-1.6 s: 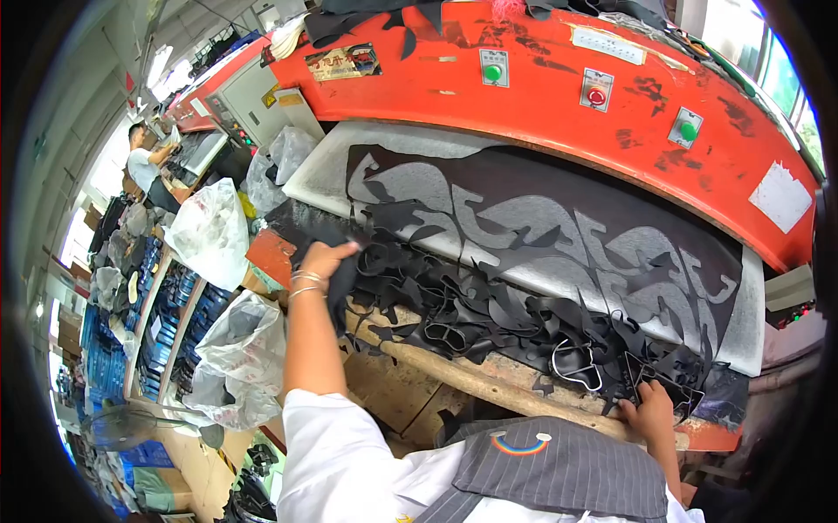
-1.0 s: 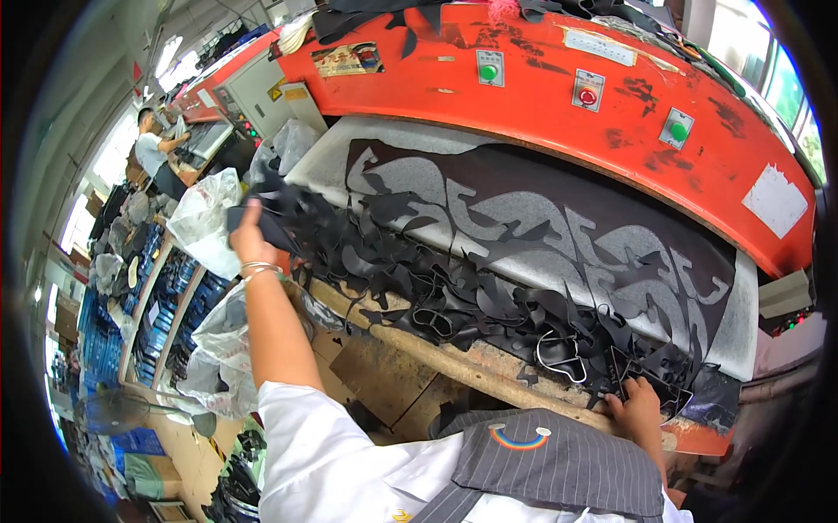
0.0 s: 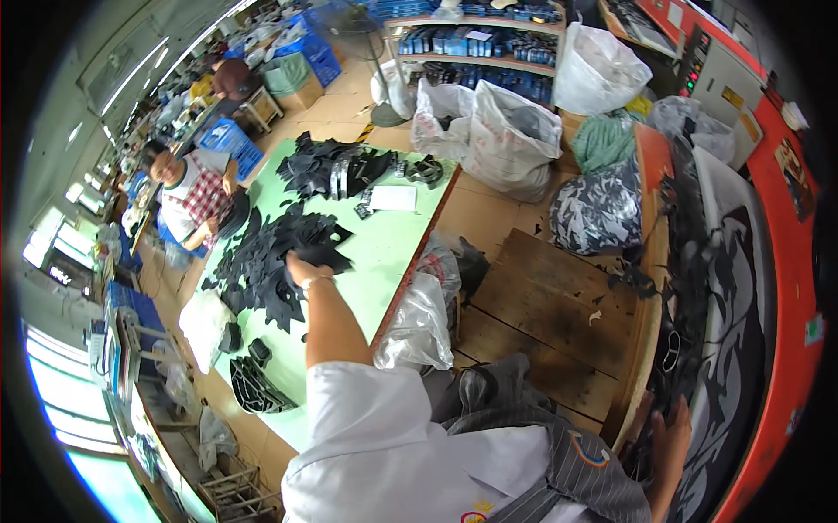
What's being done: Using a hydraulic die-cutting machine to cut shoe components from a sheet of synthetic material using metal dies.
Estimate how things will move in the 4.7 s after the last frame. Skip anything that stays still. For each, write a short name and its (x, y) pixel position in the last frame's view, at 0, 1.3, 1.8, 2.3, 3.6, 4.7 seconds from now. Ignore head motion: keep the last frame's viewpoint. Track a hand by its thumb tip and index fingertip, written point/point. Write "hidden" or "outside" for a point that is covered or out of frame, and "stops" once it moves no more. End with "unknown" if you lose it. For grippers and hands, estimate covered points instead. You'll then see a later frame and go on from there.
left hand: (290, 247)/(303, 246) (679, 502)/(677, 503) (687, 437)/(685, 439) (673, 452)/(674, 451) (731, 350)/(734, 349) (727, 266)/(732, 267)
right hand: (656, 419)/(679, 399) outside outside outside unknown

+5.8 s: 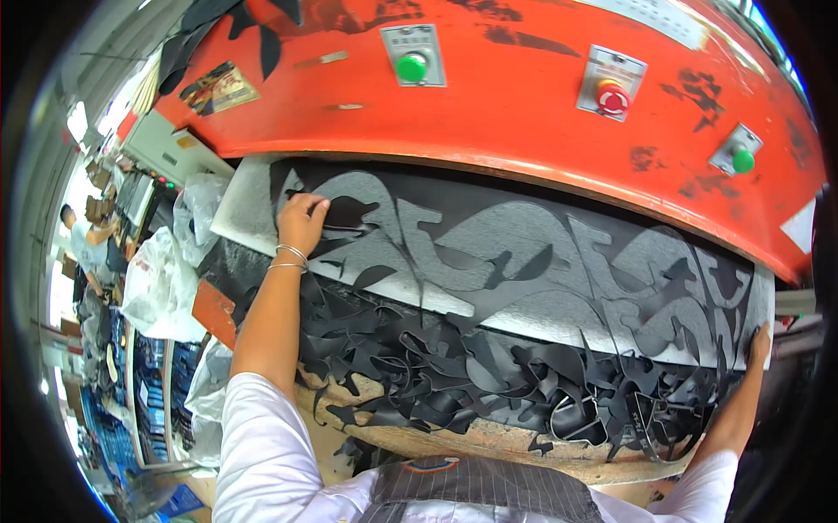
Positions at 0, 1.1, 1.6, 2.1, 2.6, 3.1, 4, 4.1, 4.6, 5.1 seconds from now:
small oval metal die: hidden (328, 208) (319, 209) (309, 211) (297, 213) (347, 191) (276, 184) (273, 184) (252, 179) (243, 188)
black synthetic leather sheet: (524, 255) (524, 255) (524, 255) (524, 255) (524, 255) (519, 243) (542, 260) stops
left hand: (327, 203)/(323, 201) (325, 224)/(315, 209) (451, 174)/(439, 181) (309, 385)/(300, 381) (308, 384)/(299, 377) (303, 229)/(300, 210) (287, 214)/(273, 202) (287, 213)/(273, 201) (331, 190)/(332, 180) (377, 228)/(382, 230)
right hand: (760, 318)/(761, 323) (339, 225)/(350, 179) (785, 238)/(790, 255) (786, 271)/(797, 279) (306, 211)/(320, 189) (334, 198)/(361, 197) (298, 182)/(282, 178) (296, 183)/(278, 176) (646, 141)/(680, 136) (793, 261)/(778, 266)

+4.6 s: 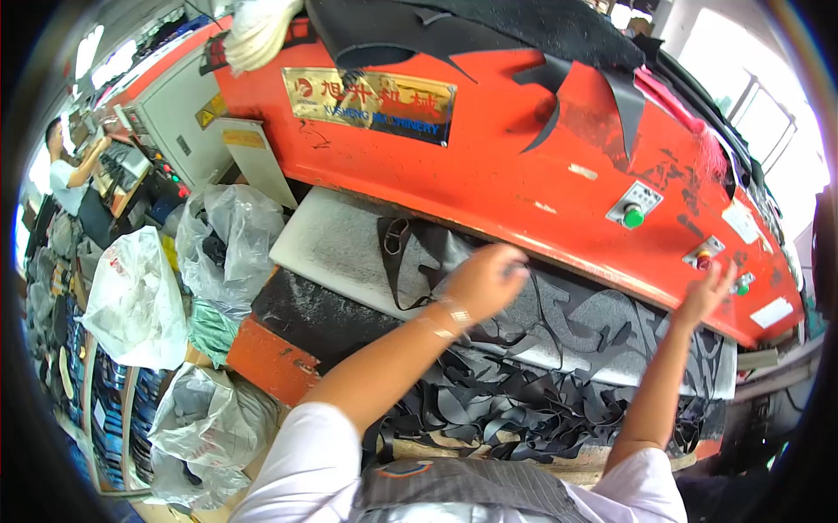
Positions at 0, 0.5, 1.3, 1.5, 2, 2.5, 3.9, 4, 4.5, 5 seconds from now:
small oval metal die: (394, 237) (391, 248) (384, 268) (369, 256) (379, 185) (416, 231) (403, 272) (403, 272) (427, 271) (445, 271)
black synthetic leather sheet: (570, 314) (570, 314) (570, 314) (570, 314) (570, 314) (590, 306) (588, 340) stops
left hand: (520, 274)/(514, 262) (613, 323)/(597, 321) (437, 441)/(415, 444) (418, 366)/(415, 345) (392, 305)/(388, 298) (393, 239)/(393, 231) (620, 308)/(599, 310) (555, 353)/(533, 353) (441, 444)/(426, 443) (465, 446)/(451, 442)
right hand: (713, 263)/(727, 258) (770, 317)/(758, 319) (402, 295)/(392, 270) (381, 288)/(378, 260) (383, 167)/(390, 182) (426, 255)/(432, 226) (756, 310)/(756, 308) (761, 326)/(760, 316) (475, 286)/(481, 278) (437, 269)/(467, 259)

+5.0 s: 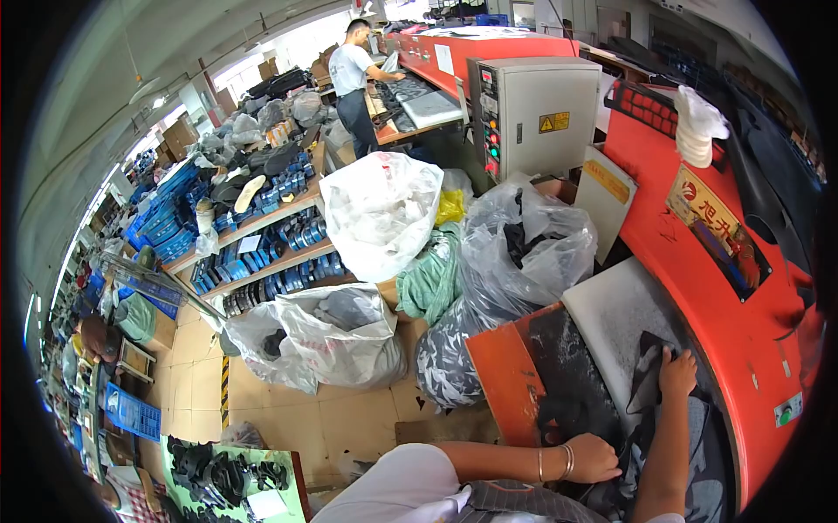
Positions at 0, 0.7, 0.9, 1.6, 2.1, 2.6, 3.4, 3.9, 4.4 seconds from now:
small oval metal die: (672, 353) (656, 426) (619, 477) outside outside outside hidden hidden hidden
black synthetic leather sheet: (698, 451) (698, 451) (698, 451) (698, 451) (698, 451) (698, 451) (714, 467) (719, 463) (723, 479)
left hand: (608, 478)/(592, 473) (597, 455)/(584, 452) (602, 476)/(615, 448) outside outside (447, 431)/(446, 418) (714, 366)/(715, 352) (705, 351)/(695, 338) (677, 352)/(672, 339)
right hand: (667, 349)/(683, 356) (651, 429)/(663, 412) (608, 480)/(626, 464) outside outside outside unknown

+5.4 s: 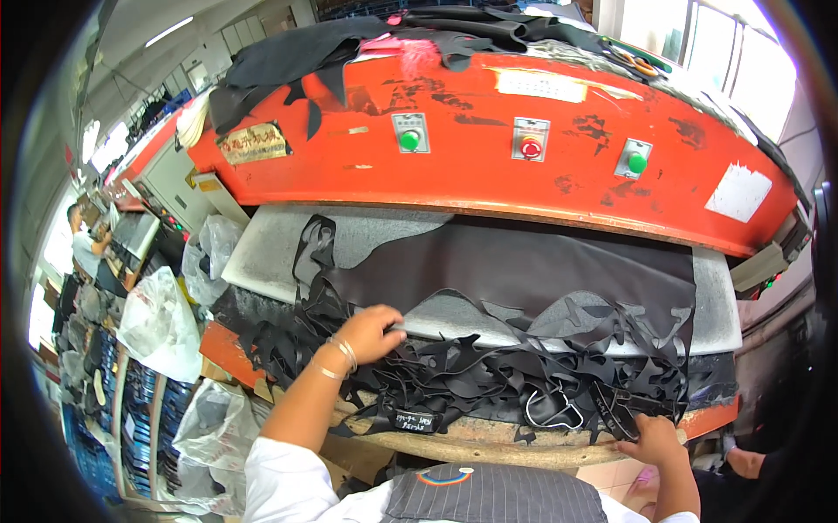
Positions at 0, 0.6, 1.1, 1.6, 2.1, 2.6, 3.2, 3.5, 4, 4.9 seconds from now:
large curved metal die: (632, 411) (401, 308) (370, 258) (366, 254) (378, 262) (384, 265) (384, 263) (376, 263) (383, 262) hidden
black synthetic leather sheet: (511, 277) (446, 269) (446, 264) (426, 255) (426, 255) (422, 254) (383, 250) (472, 232) stops
left hand: (401, 336)/(397, 322) (330, 271)/(316, 257) (267, 288)/(264, 286) (251, 262)/(248, 249) (330, 270)/(325, 244) (318, 260)/(317, 247) (267, 246)/(267, 237) (335, 271)/(331, 253) (339, 269)/(333, 251) (425, 320)/(411, 320)
right hand: (618, 449)/(641, 429) (419, 363)/(445, 327) (370, 299)/(375, 271) (355, 362)/(354, 329) (404, 297)/(420, 271) (401, 298)/(417, 274) (400, 297)/(419, 274) (399, 296)/(417, 273) (402, 295)/(419, 272) (727, 279)/(732, 272)

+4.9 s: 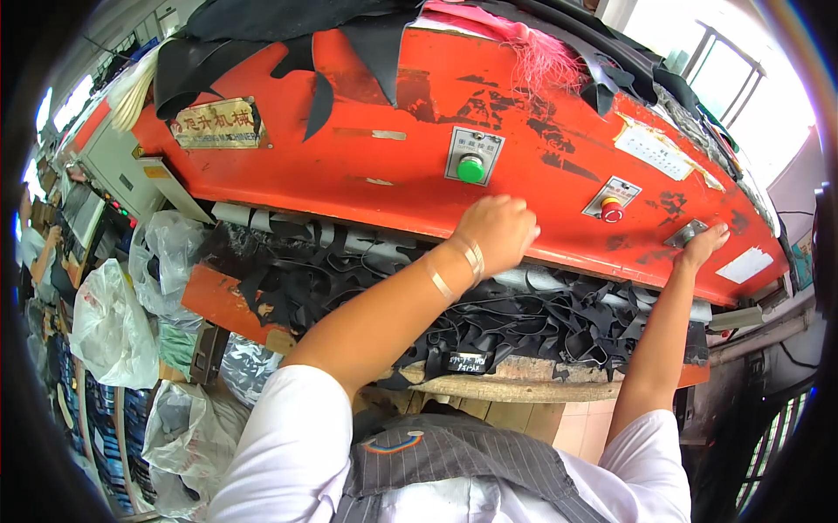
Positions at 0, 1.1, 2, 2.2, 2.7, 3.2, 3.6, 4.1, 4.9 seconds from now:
large curved metal die: hidden hidden (427, 156) (458, 175) (460, 186) (467, 177) (471, 179) (471, 181) (441, 186)
left hand: (534, 232)/(517, 233) (384, 357)/(371, 356) (362, 210)/(368, 190) (368, 204)/(370, 191) (404, 203)/(403, 195) stops
right hand: (727, 228)/(726, 231) (476, 256)/(472, 235) (446, 137)/(435, 127) (500, 143)/(501, 138) (497, 183)/(500, 183) (502, 185)/(507, 173) (504, 203)/(511, 177) (506, 204)/(514, 178) (438, 176)/(435, 174)

